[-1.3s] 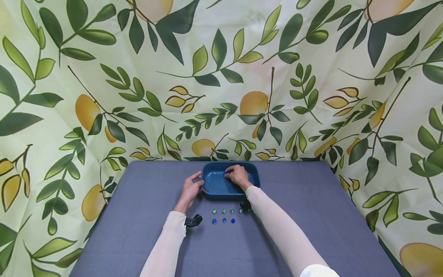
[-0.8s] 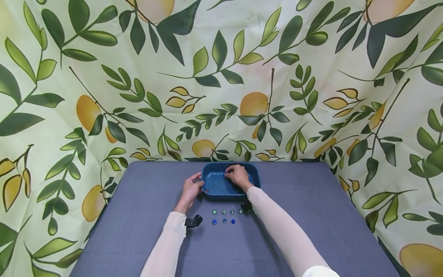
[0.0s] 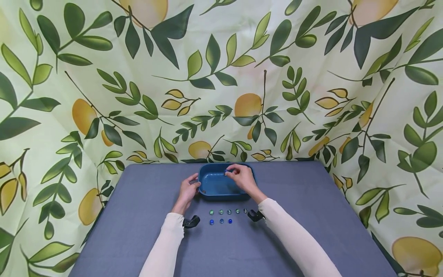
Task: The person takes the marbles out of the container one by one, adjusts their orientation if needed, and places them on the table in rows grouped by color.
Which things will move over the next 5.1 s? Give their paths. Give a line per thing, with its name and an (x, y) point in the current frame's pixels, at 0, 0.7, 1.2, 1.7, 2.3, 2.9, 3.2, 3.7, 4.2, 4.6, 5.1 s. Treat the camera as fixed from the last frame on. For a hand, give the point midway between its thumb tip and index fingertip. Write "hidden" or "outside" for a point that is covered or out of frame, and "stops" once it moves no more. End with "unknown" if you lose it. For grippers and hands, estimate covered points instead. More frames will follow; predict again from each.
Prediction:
blue glass marble: (226, 171) (239, 188) (242, 205) (239, 215) (238, 218) stops
right hand: (228, 173) (241, 191) (244, 209) (241, 219) (241, 221) (240, 222) (242, 218) (243, 216) (242, 209) (241, 198) (240, 185)

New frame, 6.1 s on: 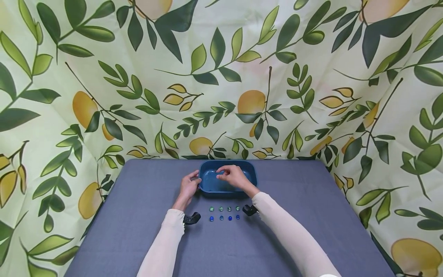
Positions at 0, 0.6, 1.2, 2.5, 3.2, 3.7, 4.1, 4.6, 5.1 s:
blue glass marble: hidden hidden (207, 184) (208, 181) (216, 176) (226, 183) (237, 194) (246, 204) (246, 212)
right hand: (218, 176) (218, 173) (214, 179) (208, 184) (216, 177) (226, 185) (238, 197) (248, 208) (248, 216)

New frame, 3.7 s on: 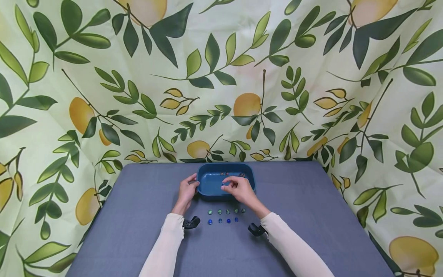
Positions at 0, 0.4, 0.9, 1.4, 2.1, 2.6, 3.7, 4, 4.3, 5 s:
blue glass marble: (223, 185) (234, 196) (244, 206) (244, 214) (244, 217) stops
right hand: (224, 187) (236, 199) (246, 210) (246, 217) (247, 220) (247, 219) (235, 171) (230, 169) (229, 169) (228, 173)

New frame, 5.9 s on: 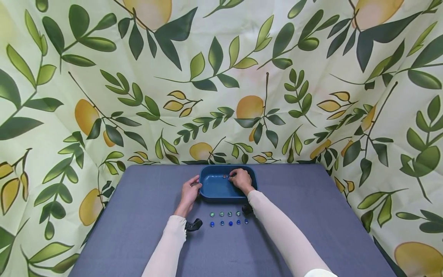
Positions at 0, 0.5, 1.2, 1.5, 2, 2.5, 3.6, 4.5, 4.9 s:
clear marble with red swirl: (230, 177) (229, 175) (230, 177) (230, 185) (225, 200) (218, 216) (212, 231) stops
right hand: (231, 178) (231, 175) (232, 178) (231, 188) (226, 204) (219, 220) (213, 236) (219, 228) (230, 204)

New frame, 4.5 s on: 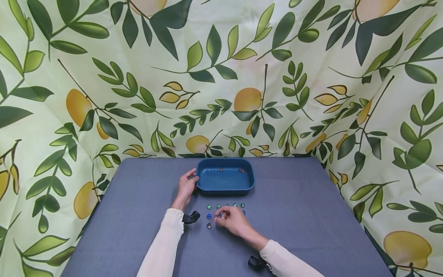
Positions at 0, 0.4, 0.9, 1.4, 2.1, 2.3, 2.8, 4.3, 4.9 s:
right hand: (216, 220) (227, 197) (233, 173) (230, 165) (225, 167) (225, 168) (224, 170) (225, 165) (231, 172)

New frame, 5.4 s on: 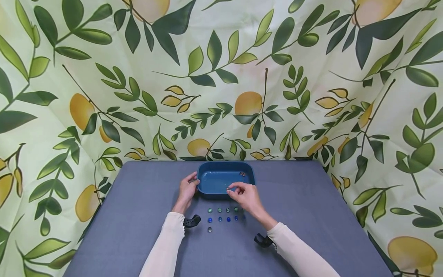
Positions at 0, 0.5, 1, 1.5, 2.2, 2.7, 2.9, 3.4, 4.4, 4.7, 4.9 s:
clear marble with red swirl: (228, 189) (221, 210) (221, 222) (221, 227) stops
right hand: (229, 192) (223, 214) (222, 227) (223, 231) (223, 233) (228, 224) (232, 212) (241, 193) (237, 174) (232, 170) (228, 169)

